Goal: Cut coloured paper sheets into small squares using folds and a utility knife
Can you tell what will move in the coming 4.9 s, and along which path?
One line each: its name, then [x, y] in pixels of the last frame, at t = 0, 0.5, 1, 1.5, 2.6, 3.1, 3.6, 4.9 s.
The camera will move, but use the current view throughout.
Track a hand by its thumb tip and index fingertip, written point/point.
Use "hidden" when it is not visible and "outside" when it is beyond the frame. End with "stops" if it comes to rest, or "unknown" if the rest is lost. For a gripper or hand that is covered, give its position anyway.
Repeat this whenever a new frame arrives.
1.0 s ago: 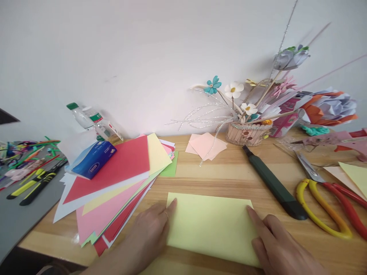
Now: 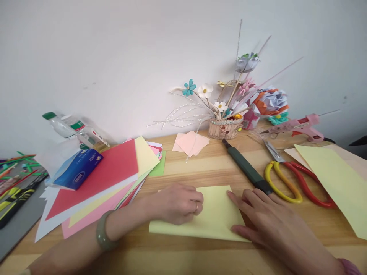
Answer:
yellow paper sheet: [204, 214] [198, 213] [201, 213] [199, 214] [214, 207] [206, 209] [204, 240] [216, 216]
left hand: [193, 209]/[193, 216] [209, 242]/[223, 217] [206, 255]/[218, 193] outside/[203, 236] outside/[193, 226] [169, 263]/[178, 231] [143, 242]/[150, 241] [187, 169]/[186, 166]
right hand: [236, 223]/[230, 194] [241, 239]/[230, 196] outside/[198, 224] [216, 265]/[203, 225] [198, 258]/[188, 229] unknown

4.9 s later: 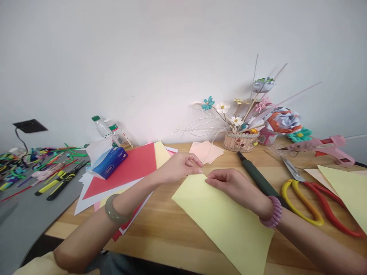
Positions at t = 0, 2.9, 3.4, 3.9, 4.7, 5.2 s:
yellow paper sheet: [227, 218] [213, 213] [209, 210] [210, 212] [209, 204] [208, 203]
left hand: [202, 173]/[201, 171] [193, 197]/[203, 198] [199, 187]/[195, 190] [201, 201]/[199, 188] [205, 185]/[202, 184] [204, 182]/[204, 186]
right hand: [204, 179]/[208, 191] [231, 221]/[224, 219] [222, 201]/[220, 198] [219, 197]/[213, 192] [204, 182]/[211, 196] [203, 181]/[207, 191]

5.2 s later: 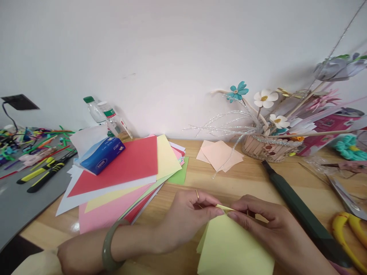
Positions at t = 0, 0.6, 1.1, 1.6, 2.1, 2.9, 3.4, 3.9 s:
yellow paper sheet: [233, 246] [232, 247] [233, 249] [231, 210] [230, 208] [228, 199] [234, 205] [237, 208]
left hand: [227, 210]/[224, 212] [223, 210]/[222, 209] [223, 210]/[222, 212] [207, 189]/[207, 191] [205, 186]/[204, 186] [206, 188]/[207, 189] [206, 191]/[207, 191] [208, 192]/[204, 192]
right hand: [226, 209]/[228, 220] [228, 209]/[227, 219] [229, 212]/[229, 222] [245, 199]/[246, 200] [255, 194]/[250, 194] unknown

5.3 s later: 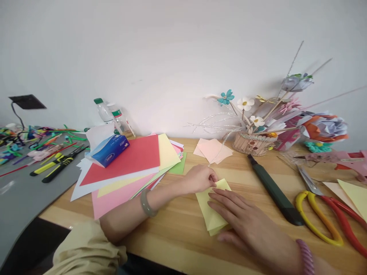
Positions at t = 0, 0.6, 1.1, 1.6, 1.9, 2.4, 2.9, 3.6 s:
left hand: [213, 184]/[217, 186] [218, 184]/[224, 181] [217, 182]/[221, 183] [216, 182]/[221, 184] [216, 182]/[221, 183] [218, 183]/[218, 184] [216, 217]/[212, 198] [216, 224]/[213, 199]
right hand: [216, 230]/[208, 206] [233, 221]/[216, 211] [233, 228]/[212, 215] [225, 224]/[213, 212] [233, 222]/[220, 209] [240, 221]/[229, 201] [241, 221]/[229, 200] [241, 215]/[230, 198]

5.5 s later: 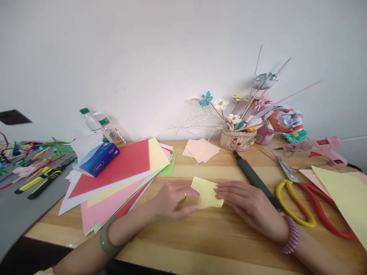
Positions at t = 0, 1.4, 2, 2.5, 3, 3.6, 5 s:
yellow paper sheet: [206, 193] [203, 204] [203, 199] [204, 200] [204, 202] [201, 198] [206, 202]
right hand: [224, 199]/[215, 200] [233, 210]/[230, 211] [228, 241]/[218, 228] [235, 244]/[218, 230] unknown

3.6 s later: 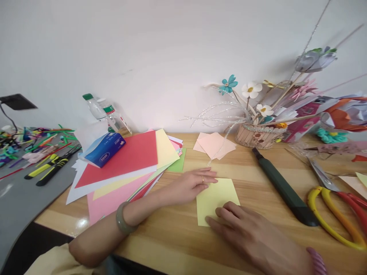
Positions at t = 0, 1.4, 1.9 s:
yellow paper sheet: [217, 201] [222, 205] [221, 208]
left hand: [209, 185]/[220, 183] [230, 233]/[223, 186] [234, 224]/[230, 189]
right hand: [221, 232]/[209, 225] [234, 234]/[225, 189] outside/[247, 234]

